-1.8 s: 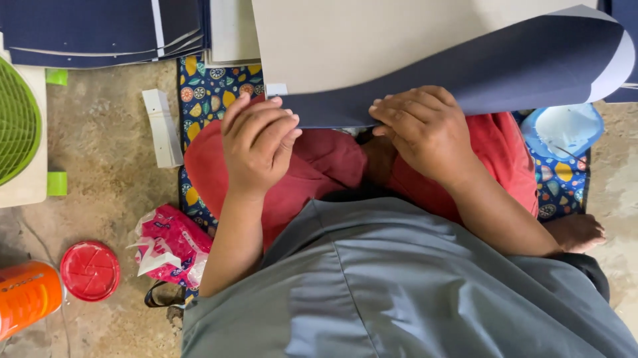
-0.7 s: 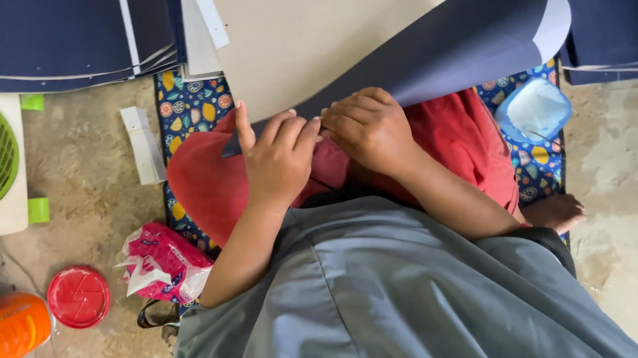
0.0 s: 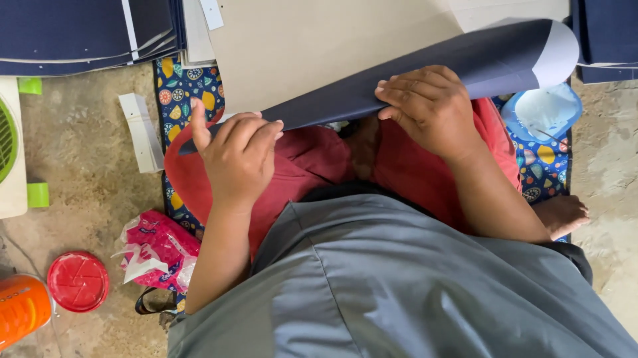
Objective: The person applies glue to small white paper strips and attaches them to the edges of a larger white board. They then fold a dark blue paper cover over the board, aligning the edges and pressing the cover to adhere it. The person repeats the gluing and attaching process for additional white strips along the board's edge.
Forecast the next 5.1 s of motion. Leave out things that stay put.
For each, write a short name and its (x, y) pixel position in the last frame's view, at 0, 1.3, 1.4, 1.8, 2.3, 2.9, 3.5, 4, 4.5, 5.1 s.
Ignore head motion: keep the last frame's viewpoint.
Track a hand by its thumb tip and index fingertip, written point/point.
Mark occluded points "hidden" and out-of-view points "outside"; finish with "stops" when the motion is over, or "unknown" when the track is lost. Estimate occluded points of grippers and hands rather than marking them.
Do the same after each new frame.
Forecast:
navy POLO paper bag sheet with pale backing: (369, 55) (382, 56) (390, 56) (400, 52) (397, 44) (394, 40) (394, 36) (405, 32) (391, 34) (464, 52)
left hand: (275, 122)/(279, 126) (337, 110)/(336, 113) (338, 111)/(337, 112) (333, 105)/(330, 113) (432, 99)/(431, 78) (420, 81)/(416, 88) (422, 85)/(416, 93) (437, 80)/(427, 90) (435, 89)/(438, 56) (455, 38)/(457, 33)
right hand: (375, 112)/(381, 92) (536, 81)/(556, 80) (523, 95)/(543, 73) (513, 93)/(535, 77) (503, 66)/(516, 77) (540, 68)/(545, 52) (530, 59)/(536, 67) (478, 71)/(491, 75) (493, 59)/(496, 65) (538, 26)/(532, 16)

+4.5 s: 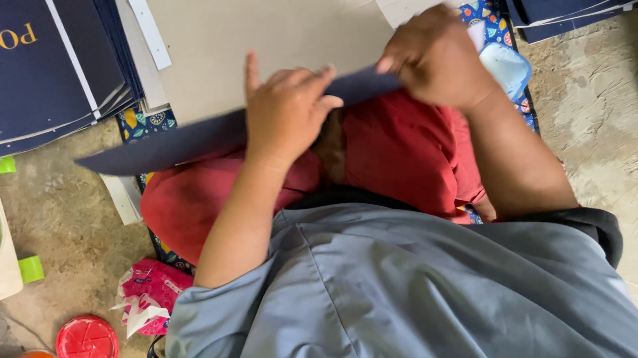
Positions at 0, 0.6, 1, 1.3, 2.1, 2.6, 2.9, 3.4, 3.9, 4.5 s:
navy POLO paper bag sheet with pale backing: (279, 58) (346, 63) (349, 57) (331, 58) (335, 51) (328, 48) (330, 37) (348, 1) (345, 22) (324, 34)
left hand: (336, 100)/(330, 68) (325, 54)/(327, 49) (331, 46)/(330, 44) (289, 48)/(286, 54) (292, 48)/(297, 51) (249, 61)/(245, 69) (340, 123)/(337, 122) (327, 103)/(317, 80) (265, 90)/(252, 99) (275, 95)/(276, 97)
right hand: (385, 61)/(387, 66) (413, 23)/(402, 16) (385, 28)/(384, 29) (430, 12)/(426, 16) (374, 29)/(387, 40) (389, 28)/(405, 11) (434, 6)/(430, 13) (501, 19)/outside (382, 202)/(360, 176) (238, 88)/(220, 73)

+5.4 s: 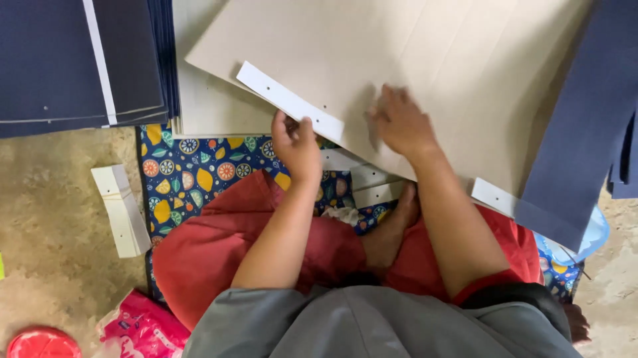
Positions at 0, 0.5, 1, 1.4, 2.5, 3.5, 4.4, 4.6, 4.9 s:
navy POLO paper bag sheet with pale backing: (429, 70) (389, 60) (405, 67) (399, 67) (381, 75) (418, 67) (504, 237) (498, 255) (493, 264)
left hand: (305, 116)/(283, 104) (379, 178)/(380, 164) (382, 154)/(391, 140) (281, 120)/(224, 109) (278, 94)/(254, 72) (382, 124)/(376, 91) (397, 246)/(408, 215) (400, 264)/(418, 242) (389, 267)/(411, 243)
right hand: (374, 115)/(382, 85) (434, 85)/(390, 94) (449, 123)/(449, 117) (560, 101)/(562, 92) (512, 97)/(527, 81) (585, 100)/(576, 86) (587, 312)/outside (575, 315)/(618, 295) (576, 321)/(609, 311)

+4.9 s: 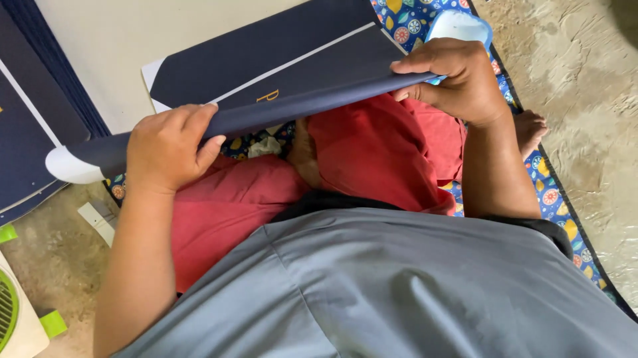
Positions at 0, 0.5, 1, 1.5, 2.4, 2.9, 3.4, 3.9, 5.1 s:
navy POLO paper bag sheet with pale backing: (269, 85) (275, 86) (271, 87) (264, 90) (259, 89) (247, 90) (244, 92) (232, 94) (238, 90)
left hand: (217, 134)/(210, 105) (262, 134)/(241, 103) (248, 129)/(235, 102) (253, 129)/(241, 106) (265, 123)/(248, 117) (270, 127)/(245, 98) (253, 116)/(253, 124) (253, 118)/(260, 124) (186, 162)/(180, 159)
right hand: (396, 100)/(396, 70) (401, 96)/(397, 67) (404, 86)/(408, 65) (379, 78)/(389, 61) (313, 98)/(322, 88) (279, 105)/(288, 100) (267, 110)/(270, 104) (268, 120)/(275, 118) (266, 124)/(273, 123)

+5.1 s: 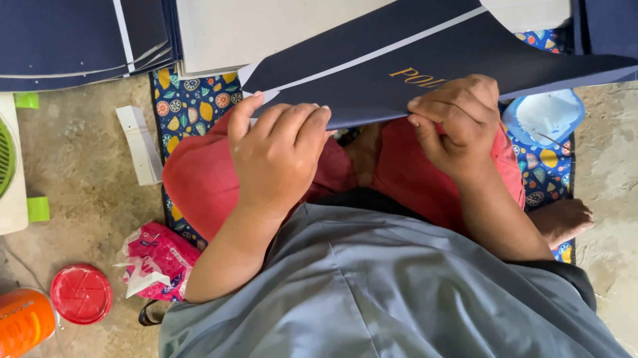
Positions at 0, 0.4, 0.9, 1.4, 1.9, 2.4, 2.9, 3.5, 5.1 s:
navy POLO paper bag sheet with pale backing: (409, 65) (410, 64) (396, 68) (405, 62) (403, 58) (412, 57) (410, 65) (345, 79) (397, 60)
left hand: (320, 114)/(323, 109) (342, 128)/(336, 115) (340, 129)/(337, 136) (341, 125)/(336, 134) (337, 132)/(321, 123) (350, 114)/(351, 106) (273, 106)/(279, 119) (180, 102)/(189, 106) (200, 38)/(163, 31)
right hand: (404, 108)/(411, 109) (379, 118)/(388, 119) (386, 119)/(397, 122) (356, 125)/(363, 120) (371, 119)/(377, 117) (357, 118)/(363, 117) (400, 93)/(411, 91) (525, 56)/(535, 64) (597, 88)/(596, 84)

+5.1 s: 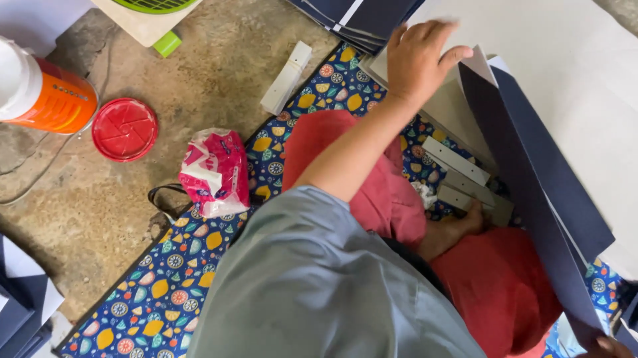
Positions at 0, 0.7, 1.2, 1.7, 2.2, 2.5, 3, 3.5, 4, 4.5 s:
navy POLO paper bag sheet with pale backing: (533, 189) (525, 108) outside outside outside stops
white paper strip with two holes: (456, 161) (456, 161) (456, 161) (456, 161) (456, 161) (456, 161) (456, 161) (454, 160) (477, 161) (468, 166)
left hand: (473, 51)/(454, 21) (453, 141)/(468, 110) (383, 20)/outside (405, 51)/(397, 23) (417, 70)/(418, 43) (421, 121)/(431, 104) (407, 148)/(423, 136) (410, 153)/(420, 141) (427, 169)/(440, 151) (445, 176)/(480, 149)
right hand: (618, 329)/(619, 325) (578, 216)/(602, 227) (508, 132)/(519, 131) (423, 34)/(435, 35) (425, 84)/(428, 78) (477, 146)/(476, 141) (449, 196)/(448, 188) (458, 182)/(458, 169) (442, 171)/(450, 159) (449, 171)/(467, 160)

